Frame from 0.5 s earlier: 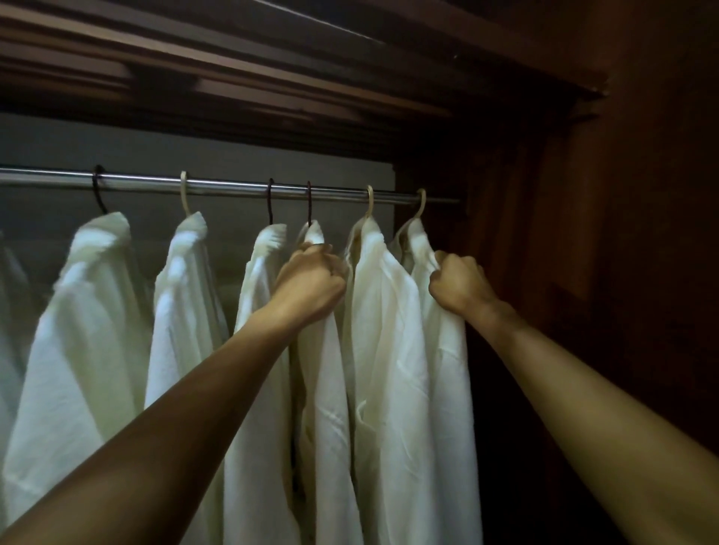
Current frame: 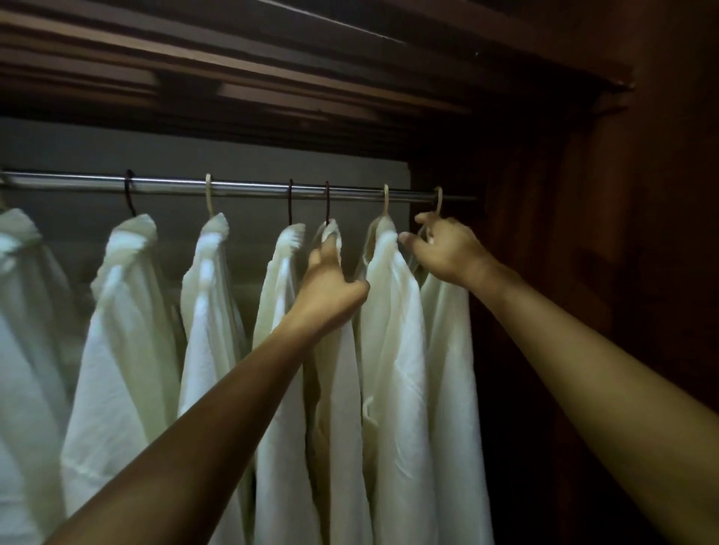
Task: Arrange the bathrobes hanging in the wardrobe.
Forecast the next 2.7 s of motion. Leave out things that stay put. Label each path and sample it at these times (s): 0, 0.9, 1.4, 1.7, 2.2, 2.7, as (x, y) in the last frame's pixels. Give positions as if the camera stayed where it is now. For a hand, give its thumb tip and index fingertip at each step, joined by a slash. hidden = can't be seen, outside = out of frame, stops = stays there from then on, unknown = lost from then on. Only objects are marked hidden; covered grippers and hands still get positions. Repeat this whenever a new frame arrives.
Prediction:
white bathrobe on dark hanger: (339, 376) (354, 380) (352, 422) stops
white bathrobe on light hanger: (397, 376) (410, 378) (415, 397) (388, 448) stops
left hand: (360, 279)/(338, 226) (360, 279)/(344, 237) (329, 294)/(343, 271) (158, 353)/(154, 300) outside outside
right hand: (403, 232)/(418, 211) (408, 263)/(408, 249) (397, 281)/(403, 250) (306, 321)/(324, 286) outside outside

